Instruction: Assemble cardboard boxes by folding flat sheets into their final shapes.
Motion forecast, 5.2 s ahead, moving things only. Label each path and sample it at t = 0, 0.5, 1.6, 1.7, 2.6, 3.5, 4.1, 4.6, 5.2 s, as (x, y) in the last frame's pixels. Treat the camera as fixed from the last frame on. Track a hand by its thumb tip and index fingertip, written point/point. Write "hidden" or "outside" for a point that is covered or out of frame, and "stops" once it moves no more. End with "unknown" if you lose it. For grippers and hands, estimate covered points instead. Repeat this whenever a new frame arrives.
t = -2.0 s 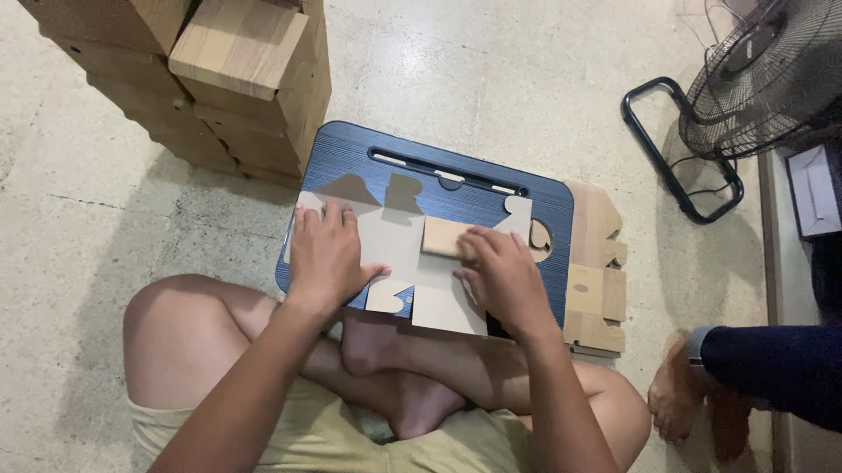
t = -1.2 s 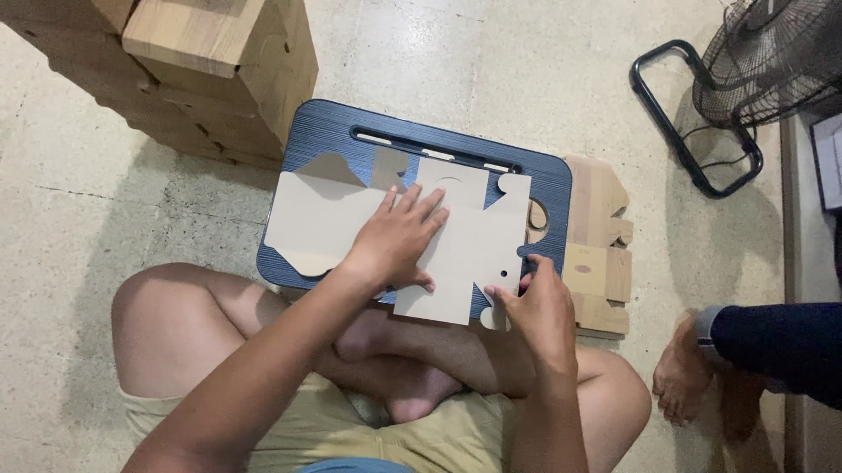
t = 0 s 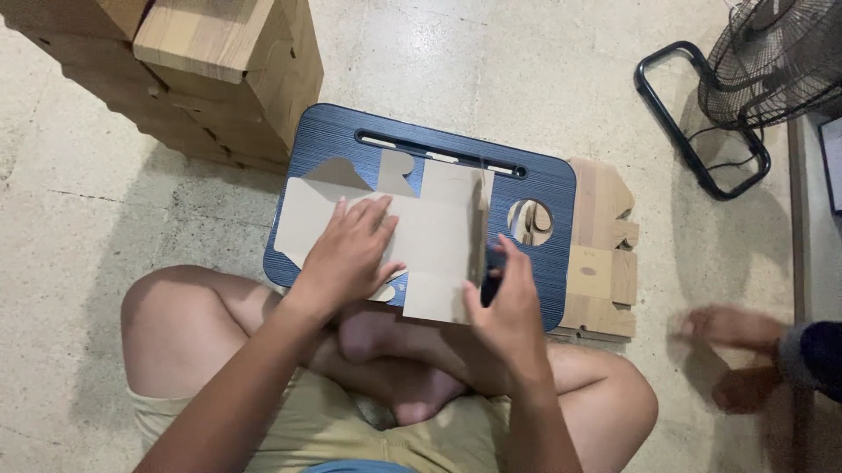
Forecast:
wood-grain folding cardboard box: (418, 244) (419, 246) (418, 225) (417, 225) (412, 216) (424, 237) (431, 251) stops
left hand: (400, 266)/(396, 219) (398, 325)/(402, 260) (447, 248)/(452, 246) (447, 249)/(453, 248) (444, 244)/(451, 250) (367, 262)/(341, 217) (435, 249)/(441, 239) (442, 254)/(452, 243) (434, 251)/(440, 249)
right hand: (466, 288)/(499, 234) (518, 275)/(545, 231) (487, 268)/(490, 271) (485, 264)/(486, 259) (462, 258)/(456, 259) (508, 243)/(498, 231) (499, 266)/(484, 258) (497, 266)/(484, 259) (493, 269)/(480, 262)

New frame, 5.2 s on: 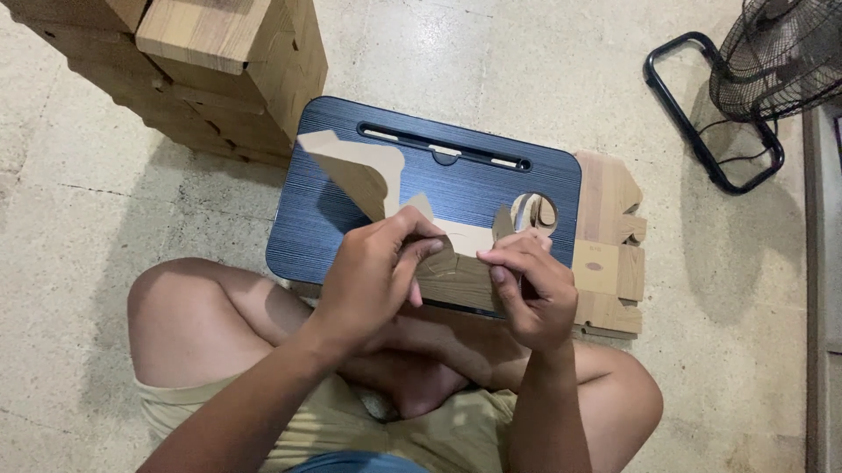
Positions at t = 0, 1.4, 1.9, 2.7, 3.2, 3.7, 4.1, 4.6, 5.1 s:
wood-grain folding cardboard box: (432, 244) (429, 238) (442, 218) (431, 242) (433, 241) (426, 247) (427, 250) (436, 250) (440, 247)
left hand: (434, 244)/(440, 242) (453, 267)/(469, 256) (449, 292)/(475, 238) (378, 269)/(399, 198) (374, 229)/(381, 245) (408, 255)/(402, 247) (401, 247)/(395, 247) (407, 253)/(399, 248) (415, 264)/(421, 236)
right hand: (494, 263)/(480, 256) (495, 267)/(483, 264) (468, 280)/(476, 256) (459, 291)/(454, 282) (443, 294)/(475, 247) (428, 296)/(447, 250) (425, 294)/(430, 267) (431, 283)/(425, 280) (435, 281)/(423, 277)

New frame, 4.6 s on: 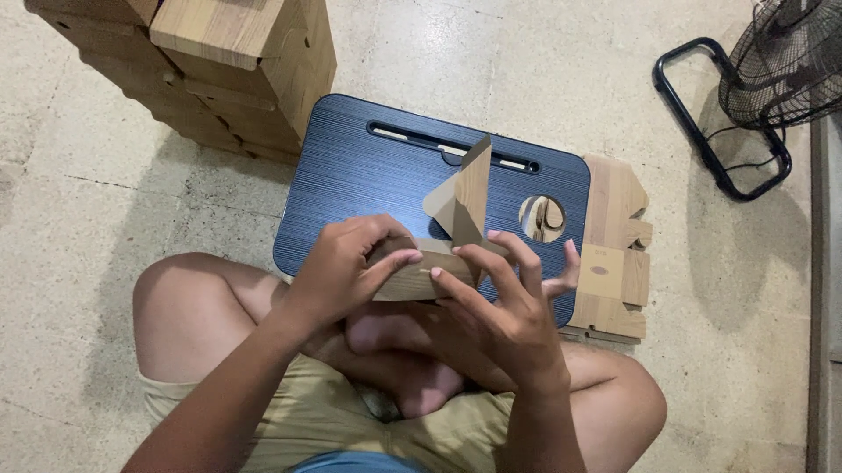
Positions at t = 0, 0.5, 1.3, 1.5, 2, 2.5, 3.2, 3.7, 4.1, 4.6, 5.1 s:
wood-grain folding cardboard box: (445, 250) (449, 247) (455, 264) (455, 264) (456, 259) (464, 267) (464, 268) (451, 268) (434, 242) (438, 252) (436, 257)
left hand: (415, 253)/(407, 247) (423, 263)/(429, 235) (431, 280)/(436, 271) (439, 288)/(431, 283) (440, 289)/(434, 273) (441, 286)/(438, 278) (446, 299)/(436, 291) (439, 272)/(431, 268) (415, 255)/(416, 257) (418, 259)/(426, 256) (413, 261)/(419, 263)
right hand: (439, 283)/(433, 280) (442, 281)/(431, 277) (467, 282)/(465, 303) (475, 283)/(470, 309) (473, 277)/(471, 302) (481, 279)/(474, 304) (471, 280)/(471, 300) (459, 283)/(475, 279) (443, 298)/(498, 222) (451, 276)/(485, 220) (448, 282)/(481, 226)

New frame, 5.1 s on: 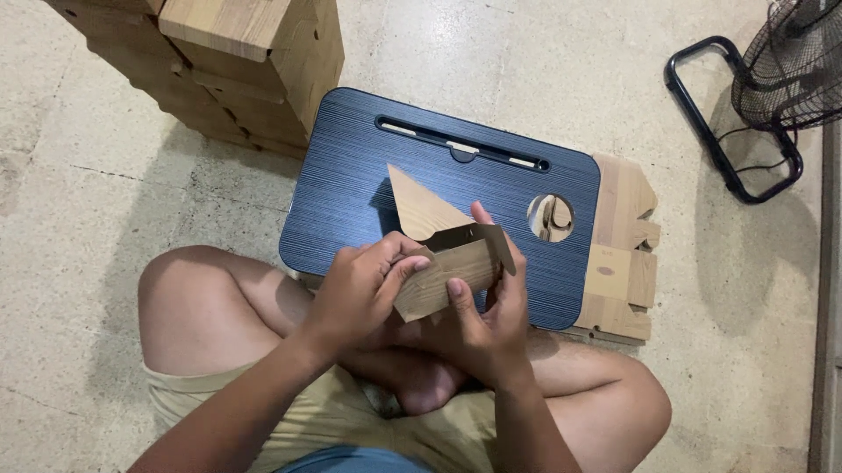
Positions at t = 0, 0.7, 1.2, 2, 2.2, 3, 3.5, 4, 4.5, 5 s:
wood-grain folding cardboard box: (445, 256) (446, 256) (446, 263) (457, 273) (449, 277) (440, 256) (460, 262) (459, 264) (471, 262) (463, 246)
left hand: (422, 259)/(427, 262) (434, 261)/(443, 262) (424, 253)/(422, 252) (370, 300)/(404, 262) (424, 303)/(415, 225) (413, 261)/(422, 246) (445, 317)/(413, 277) (432, 310)/(446, 272) (448, 287)/(449, 275) (455, 303)/(461, 268)
right hand: (457, 281)/(491, 226) (454, 282)/(496, 220) (470, 288)/(505, 265) (478, 288)/(483, 291) (472, 279)/(480, 269) (445, 269)/(461, 237) (468, 276)/(495, 255) (466, 277)/(492, 255) (480, 266)/(502, 245) (470, 267)/(458, 241)

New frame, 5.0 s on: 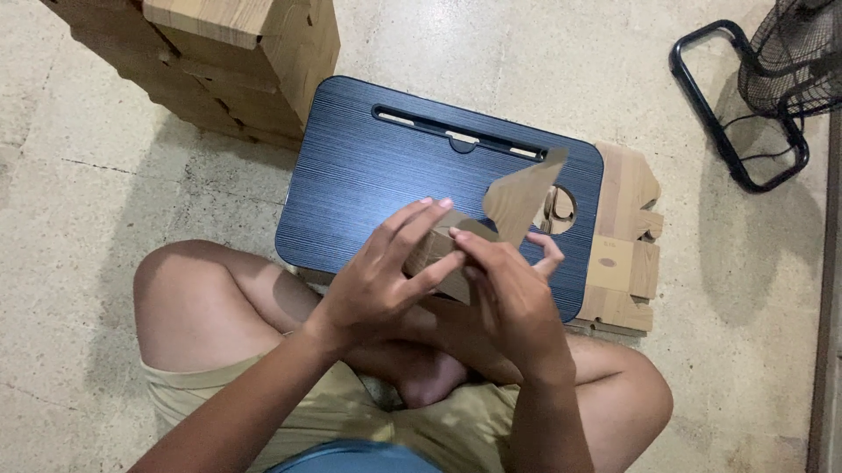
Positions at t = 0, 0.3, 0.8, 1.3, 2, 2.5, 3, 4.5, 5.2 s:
wood-grain folding cardboard box: (463, 239) (473, 222) (453, 284) (457, 306) (461, 299) (460, 297) (457, 301) (426, 240) (459, 282)
left hand: (455, 298)/(461, 261) (462, 314)/(415, 225) (436, 328)/(461, 273) (444, 370)/(472, 298) (446, 361)/(470, 295) (432, 360)/(459, 300) (441, 358)/(457, 277) (434, 295)/(391, 221) (445, 332)/(463, 277)
right hand: (471, 260)/(458, 234) (488, 266)/(505, 252) (501, 285)/(532, 256) (516, 307)/(490, 306) (512, 296)/(490, 297) (508, 282)/(487, 298) (504, 298)/(483, 308) (591, 292)/(574, 253) (474, 280)/(491, 270)

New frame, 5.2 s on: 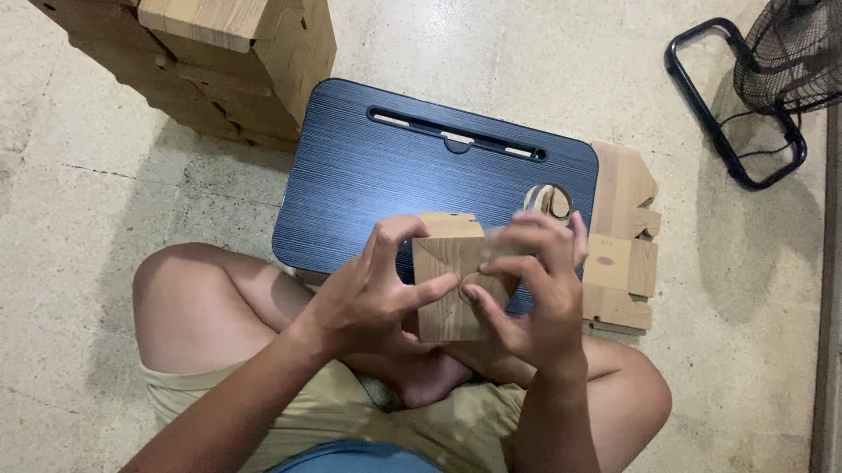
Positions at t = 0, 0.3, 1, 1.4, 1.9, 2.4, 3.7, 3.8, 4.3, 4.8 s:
wood-grain folding cardboard box: (454, 281) (452, 276) (433, 279) (444, 250) (441, 263) (448, 274) (446, 285) (451, 286) (460, 285) (460, 303)
left hand: (441, 332)/(457, 277) (446, 336)/(456, 264) (398, 235)/(424, 211) (410, 260)/(394, 190) (451, 314)/(398, 192) (436, 311)/(409, 197) (420, 294)/(417, 200) (420, 293)/(418, 201) (445, 395)/(427, 216) (453, 365)/(453, 270)
right hand: (468, 280)/(484, 269) (474, 273)/(506, 247) (471, 399)/(461, 228) (459, 295)/(475, 210) (445, 298)/(460, 239) (453, 293)/(461, 272) (494, 277)/(478, 229) (500, 274)/(482, 227) (471, 295)/(494, 211) (465, 318)/(496, 235)

